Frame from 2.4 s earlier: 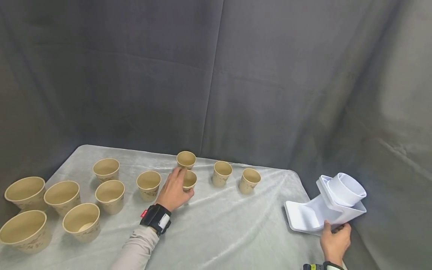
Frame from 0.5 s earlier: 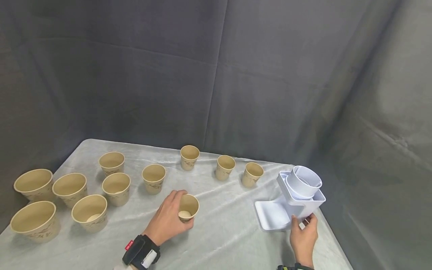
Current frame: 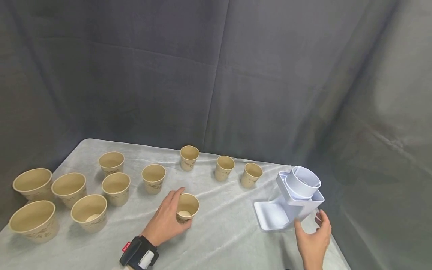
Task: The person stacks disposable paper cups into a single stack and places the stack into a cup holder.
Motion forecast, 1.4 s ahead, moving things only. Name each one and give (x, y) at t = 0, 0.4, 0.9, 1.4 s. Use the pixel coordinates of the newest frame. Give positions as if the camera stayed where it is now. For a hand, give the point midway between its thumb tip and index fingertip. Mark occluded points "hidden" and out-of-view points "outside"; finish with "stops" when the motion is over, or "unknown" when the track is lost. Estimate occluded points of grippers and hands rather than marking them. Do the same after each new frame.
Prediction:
right hand: (305, 211) (296, 207) (242, 176) (239, 167)

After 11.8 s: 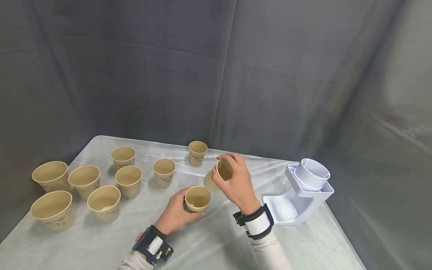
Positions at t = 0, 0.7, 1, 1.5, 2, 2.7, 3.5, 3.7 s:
small brown paper cup: (219, 175) (206, 187) (202, 190) (197, 194) (194, 197) (196, 198) stops
right hand: (217, 164) (203, 175) (198, 179) (191, 186) (188, 191) (193, 184) (198, 165) (198, 162)

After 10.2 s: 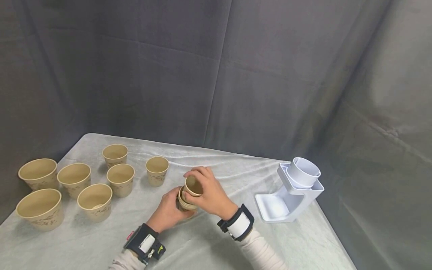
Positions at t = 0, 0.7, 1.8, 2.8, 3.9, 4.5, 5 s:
left hand: (195, 197) (194, 196) (193, 193) (175, 170) (170, 164) (171, 163) (172, 158)
right hand: (187, 182) (184, 188) (182, 189) (193, 190) (189, 198) stops

